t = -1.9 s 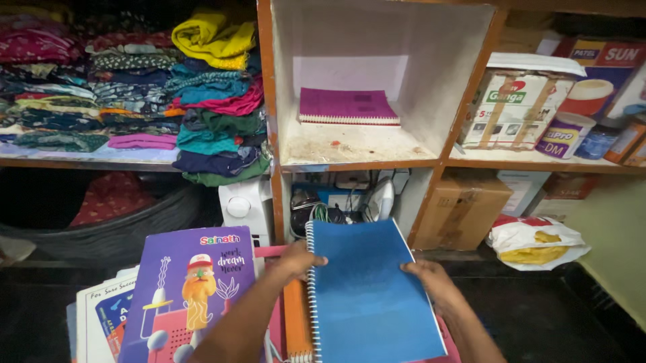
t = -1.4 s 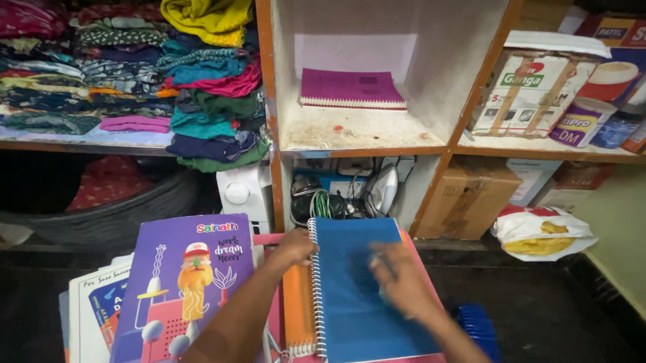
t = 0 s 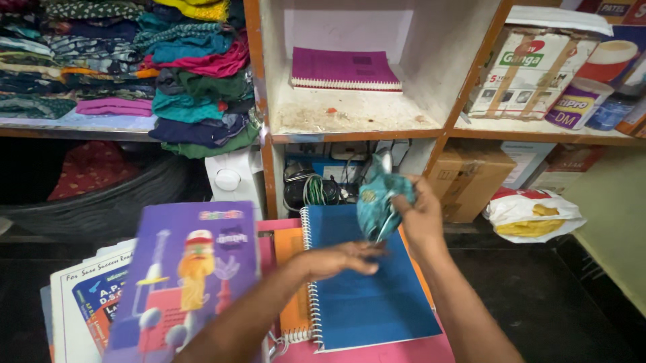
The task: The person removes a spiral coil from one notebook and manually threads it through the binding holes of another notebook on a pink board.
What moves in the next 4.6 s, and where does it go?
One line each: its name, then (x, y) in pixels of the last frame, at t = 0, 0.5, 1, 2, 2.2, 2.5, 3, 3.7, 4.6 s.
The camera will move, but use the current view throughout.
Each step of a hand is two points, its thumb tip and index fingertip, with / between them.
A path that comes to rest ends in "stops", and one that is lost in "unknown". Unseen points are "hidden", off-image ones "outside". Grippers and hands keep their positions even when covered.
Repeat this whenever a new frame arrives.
teal patterned cloth: (382, 200) (379, 199) (382, 234) (433, 254) (425, 261) (411, 291) (372, 296) (331, 291) (332, 290)
left hand: (375, 270)/(385, 247) (353, 213)/(381, 239) (330, 236)/(330, 232) (330, 282)/(331, 276) (326, 258)/(326, 254) (254, 171)/(249, 172) (229, 174)/(230, 160) (302, 188)/(295, 191) (272, 196)/(266, 196)
right hand: (393, 196)/(397, 179) (395, 190)/(398, 180) (395, 209)/(393, 201) (437, 232)/(432, 223) (425, 238)/(420, 232) (406, 269)/(402, 266) (363, 272)/(359, 269) (329, 279)/(327, 273) (330, 285)/(327, 276)

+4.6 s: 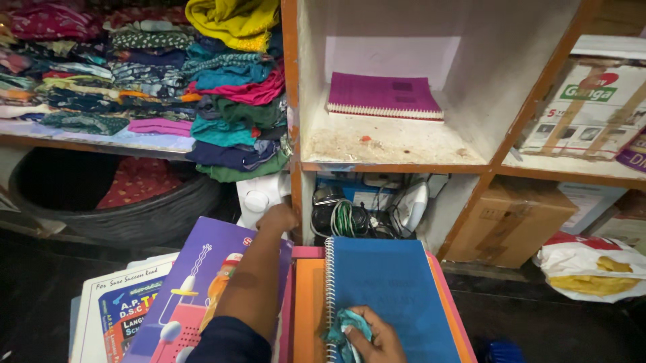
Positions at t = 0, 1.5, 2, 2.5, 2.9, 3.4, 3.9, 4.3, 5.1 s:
blue spiral notebook: (389, 302) (389, 302) (391, 319) (385, 321) (388, 319) (388, 315) (388, 315) (387, 317) (394, 312)
teal patterned cloth: (348, 335) (350, 348) (402, 230) (397, 238) (360, 230) (408, 239) (415, 249) (437, 301) outside
left hand: (295, 222)/(289, 222) (325, 281)/(330, 236) (330, 284)/(331, 237) (333, 283)/(326, 222) (338, 285)/(335, 229) (332, 285)/(340, 245) (331, 302)/(328, 238) (333, 300)/(331, 238) (350, 359)/(379, 288)
right hand: (346, 328)/(344, 317) outside/(341, 353) (393, 234)/(388, 221) (396, 245)/(397, 233) (369, 238)/(354, 221) (415, 246)/(405, 234) (413, 241)/(423, 236) (436, 297)/(438, 285) outside

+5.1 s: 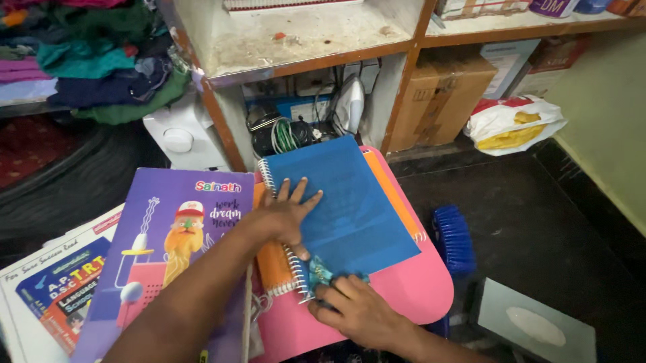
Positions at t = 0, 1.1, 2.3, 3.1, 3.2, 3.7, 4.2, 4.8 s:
blue spiral notebook: (338, 210) (336, 210) (334, 213) (333, 206) (334, 207) (330, 210) (328, 211) (336, 167)
teal patterned cloth: (328, 276) (312, 258) (294, 195) (293, 222) (308, 221) (398, 213) (377, 235) (388, 217)
left hand: (304, 261)/(321, 192) (271, 224)/(263, 167) (278, 228)/(256, 162) (277, 227)/(260, 161) (278, 229)/(258, 162) (278, 224)/(258, 160) (251, 208)/(236, 167) (248, 120)/(213, 78)
right hand: (330, 317)/(315, 306) (325, 282)/(314, 276) (291, 220)/(287, 193) (283, 268)/(283, 232) (299, 273)/(300, 233) (377, 267)/(397, 216) (356, 273)/(337, 237) (421, 169)/(406, 164)

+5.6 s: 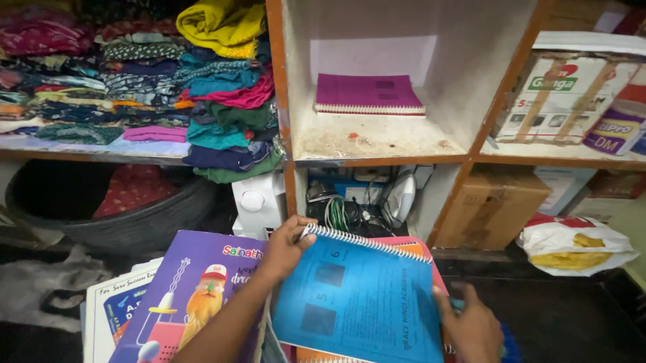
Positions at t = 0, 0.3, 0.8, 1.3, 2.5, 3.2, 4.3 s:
blue spiral notebook: (358, 299) (353, 295) (356, 302) (356, 299) (347, 290) (358, 294) (363, 301)
teal patterned cloth: (454, 302) (424, 326) outside hidden hidden hidden hidden
left hand: (312, 237)/(314, 222) (310, 235)/(307, 221) (310, 234)/(307, 226) (313, 238)/(311, 225) (307, 226)/(295, 228) (308, 246)/(298, 231) (318, 249)/(312, 239)
right hand: (437, 291)/(457, 291) (411, 327)/(415, 310) outside (359, 327)/(370, 328) (377, 246)/(378, 244) (404, 254)/(403, 243) (416, 247)/(413, 237)

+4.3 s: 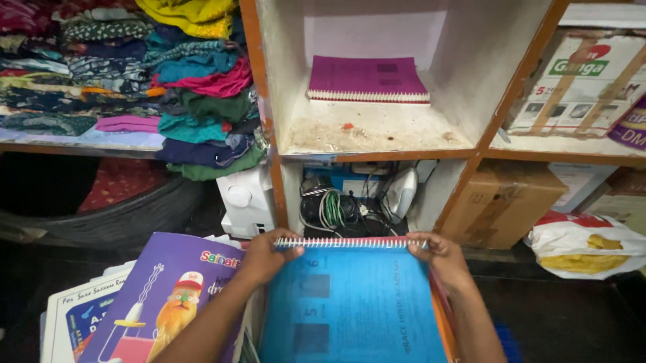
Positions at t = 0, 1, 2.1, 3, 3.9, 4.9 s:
blue spiral notebook: (351, 306) (357, 310) (351, 315) (349, 316) (352, 319) (371, 290)
left hand: (303, 250)/(297, 239) (306, 252)/(297, 245) (306, 262)/(305, 249) (310, 262)/(305, 246) (304, 343)/(307, 265) (325, 261)/(326, 251)
right hand: (410, 248)/(408, 236) (395, 248)/(399, 247) (377, 261)/(380, 250) (374, 257)/(380, 255) (382, 321)/(389, 273) (438, 334)/(442, 326)

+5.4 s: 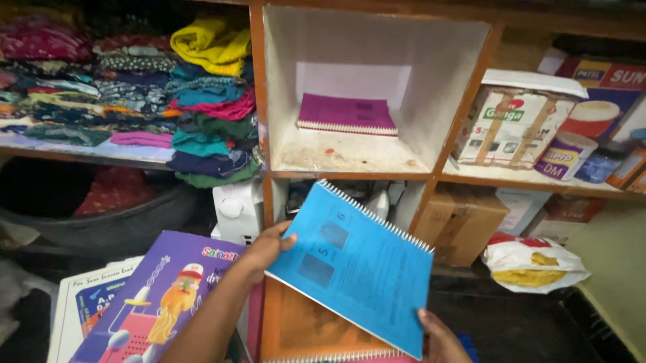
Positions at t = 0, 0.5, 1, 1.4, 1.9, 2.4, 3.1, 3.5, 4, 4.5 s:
blue spiral notebook: (353, 265) (355, 234) (354, 188) (358, 182) (349, 138) (338, 98) (328, 94) (323, 133) stops
left hand: (298, 237)/(304, 225) (298, 211)/(300, 200) (311, 202)/(318, 193) (328, 200)/(331, 197) (327, 171)/(325, 167) (322, 126)/(312, 122) (345, 145)/(324, 124) (343, 149)/(328, 130) (337, 203)/(328, 188) (325, 291)/(323, 258)
right hand: (423, 313)/(411, 311) (421, 281)/(414, 269) (427, 211)/(419, 204) (382, 210)/(375, 210) (378, 185)/(378, 178) (367, 137)/(375, 139) (346, 145)/(363, 126) (346, 146)/(364, 129) (343, 200)/(361, 184) (329, 270)/(340, 246)

